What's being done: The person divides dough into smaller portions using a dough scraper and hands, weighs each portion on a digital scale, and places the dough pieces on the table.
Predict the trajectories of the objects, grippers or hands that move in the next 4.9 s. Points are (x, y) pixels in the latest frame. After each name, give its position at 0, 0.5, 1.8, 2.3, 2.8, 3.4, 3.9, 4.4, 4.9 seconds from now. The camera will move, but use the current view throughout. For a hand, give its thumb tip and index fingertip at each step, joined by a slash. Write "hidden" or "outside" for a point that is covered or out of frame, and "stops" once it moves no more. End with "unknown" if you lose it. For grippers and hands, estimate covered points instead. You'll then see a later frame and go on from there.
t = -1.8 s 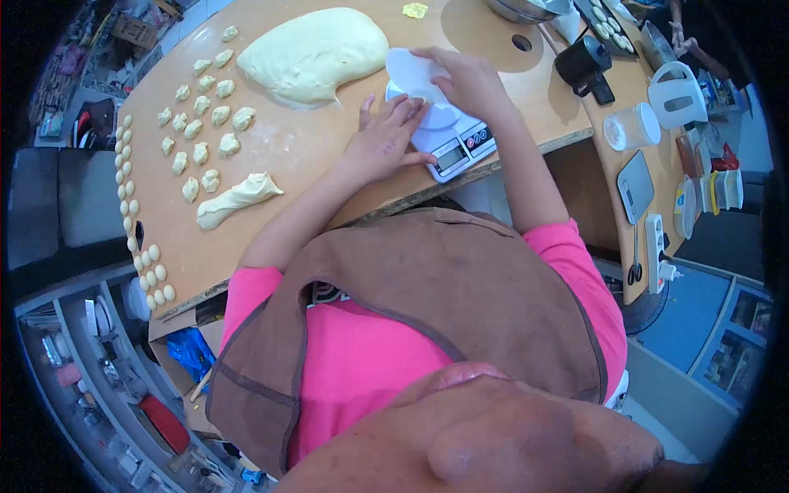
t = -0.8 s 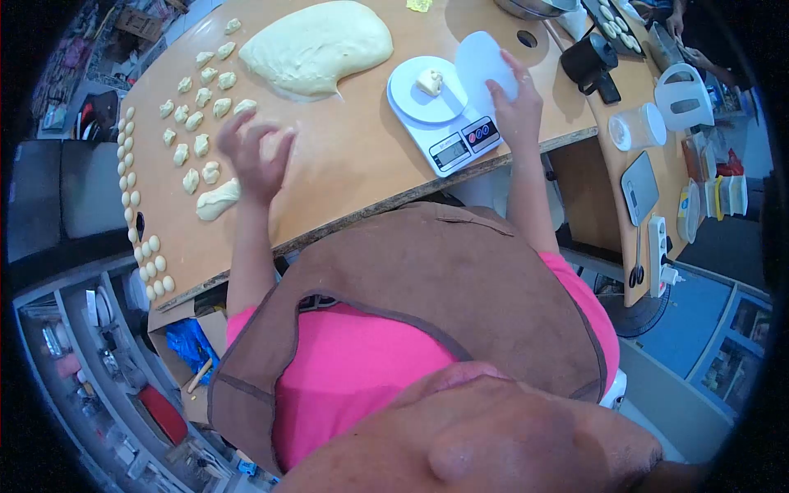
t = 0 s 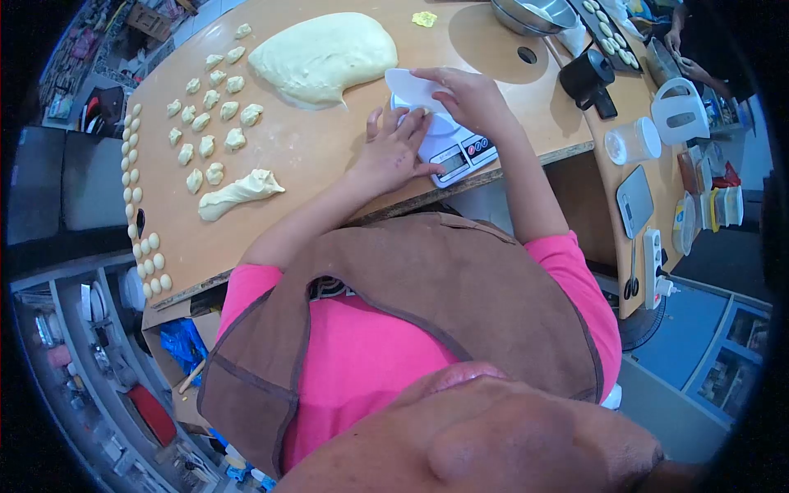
white plastic dough scraper: (414, 89) (501, 85) (579, 91) (493, 91) (474, 95) (469, 93) (479, 88) (497, 95) (408, 87)
small dough piece: (419, 111) (431, 94) (431, 94) (431, 94) (361, 57) (277, 22) stops
left hand: (438, 168)/(428, 112) (276, 182)/(265, 181) (326, 52)/(294, 23) (424, 92)/(429, 54) (365, 50)/(371, 42) (291, 21)/(280, 11) outside (352, 13)/(352, 14) (222, 228)/(193, 195)
right hand: (436, 94)/(416, 70) (509, 88)/(529, 67) (579, 98)/(609, 98) (501, 94)/(518, 68) (483, 98)/(493, 70) (480, 97)/(489, 68) (489, 96)/(499, 66) (502, 102)/(523, 75) (416, 94)/(430, 68)

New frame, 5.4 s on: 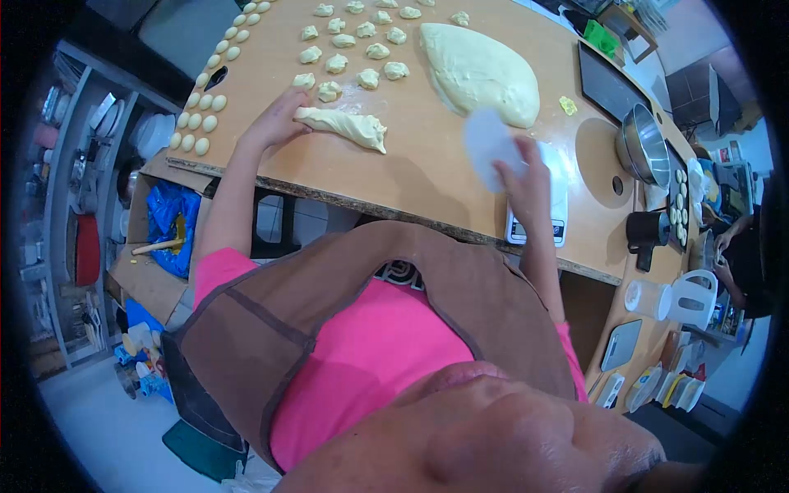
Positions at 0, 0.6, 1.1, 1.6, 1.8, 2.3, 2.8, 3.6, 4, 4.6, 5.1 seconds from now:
white plastic dough scraper: (491, 148) (356, 115) (505, 112) (510, 127) (479, 133) (464, 135) (446, 130) (481, 159) (592, 201) (591, 203) (585, 183)
long strip of dough: (343, 126) (341, 131) (498, 110) (403, 145) (378, 149) (378, 146) (374, 149) (396, 149) (468, 144) stops
small dough piece: hidden hidden hidden hidden hidden hidden hidden (463, 171) (549, 160) stops
left hand: (307, 127)/(310, 101) (306, 111)/(318, 94) (462, 73)/(490, 62) (353, 144)/(344, 95) (449, 157)/(451, 121) (448, 167)/(442, 152) (442, 171)/(437, 140) (457, 178)/(466, 158) (544, 169)/(556, 148) (512, 119)/(518, 65) (505, 167)/(523, 140)
right hand: (497, 160)/(511, 137) (367, 117)/(365, 94) (500, 110)/(505, 88) (515, 133)/(539, 110) (483, 148)/(500, 110) (471, 153)/(484, 116) (456, 154)/(461, 114) (485, 174)/(491, 139) (593, 204)/(613, 198) (590, 206)/(606, 208) (584, 192)/(606, 186)

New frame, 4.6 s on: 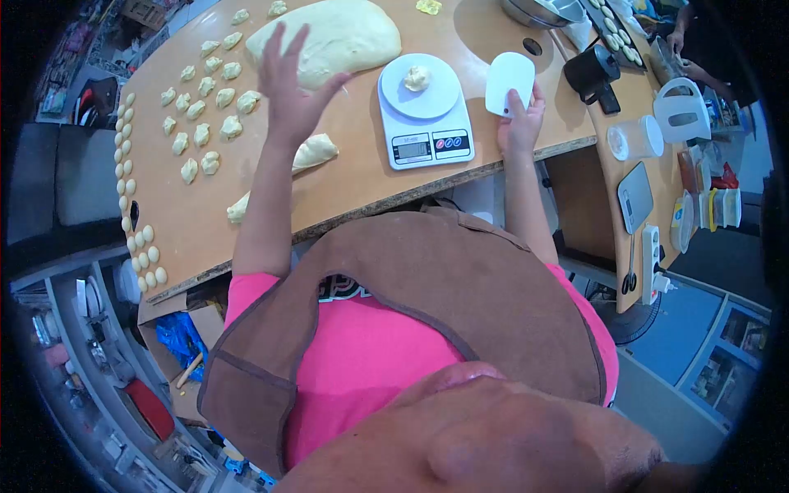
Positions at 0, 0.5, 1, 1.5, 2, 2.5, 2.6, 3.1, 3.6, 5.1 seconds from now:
white plastic dough scraper: (509, 84) (483, 70) (413, 64) (448, 59) (491, 55) (468, 56) (452, 55) (432, 67) (413, 71) (410, 60)
small dough piece: (417, 78) (417, 78) (407, 87) (411, 80) (413, 77) (413, 77) (413, 77) (408, 86) (404, 92) (393, 78)
left hand: (349, 72)/(309, 23) (383, 116)/(381, 79) (419, 144)/(414, 88) (411, 121)/(402, 85) (292, 135)/(279, 117) (357, 153)/(342, 121) (395, 146)/(387, 101) (427, 152)/(412, 91) (423, 147)/(410, 90) (400, 86)/(399, 80)
right hand: (509, 87)/(529, 78) (487, 80)/(509, 58) (433, 68)/(421, 39) (451, 73)/(468, 46) (498, 60)/(520, 51) (480, 65)/(499, 45) (467, 64)/(483, 40) (449, 75)/(444, 45) (432, 77)/(423, 49) (423, 68)/(419, 39)

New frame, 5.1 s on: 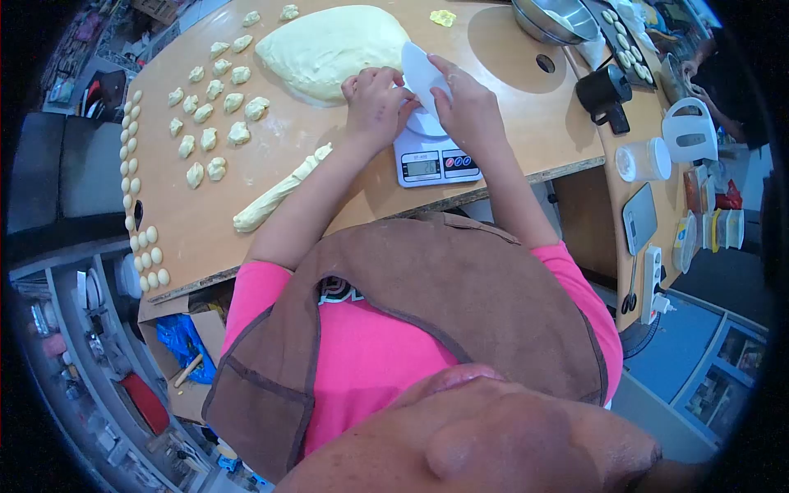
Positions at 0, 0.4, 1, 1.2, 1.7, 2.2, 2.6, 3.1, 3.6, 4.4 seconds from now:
white plastic dough scraper: (424, 78) (439, 79) (476, 89) (474, 86) (504, 77) (545, 84) (536, 81) (511, 81) (479, 91) (316, 153)
long strip of dough: (284, 187) (284, 187) (284, 187) (284, 187) (284, 187) (284, 187) (284, 187) (284, 187) (284, 187) (244, 212)
small dough piece: (406, 94) (412, 94) (426, 95) (426, 95) (412, 39) (437, 99) (437, 99) (435, 95) (340, 67) (251, 152)
left hand: (412, 102)/(411, 96) (401, 100)/(399, 91) (361, 140)/(347, 105) (422, 114)/(411, 80) (419, 49)/(399, 13) (441, 137)/(454, 92) (407, 71)/(401, 33) (438, 129)/(448, 100) (352, 72)/(350, 52) (329, 170)/(314, 153)
right hand: (437, 86)/(434, 56) (448, 94)/(461, 65) (484, 93)/(495, 66) (485, 94)/(494, 65) (507, 88)/(526, 65) (549, 90)/(574, 77) (540, 90)/(565, 73) (519, 92)/(540, 71) (489, 96)/(496, 67) (335, 167)/(317, 128)

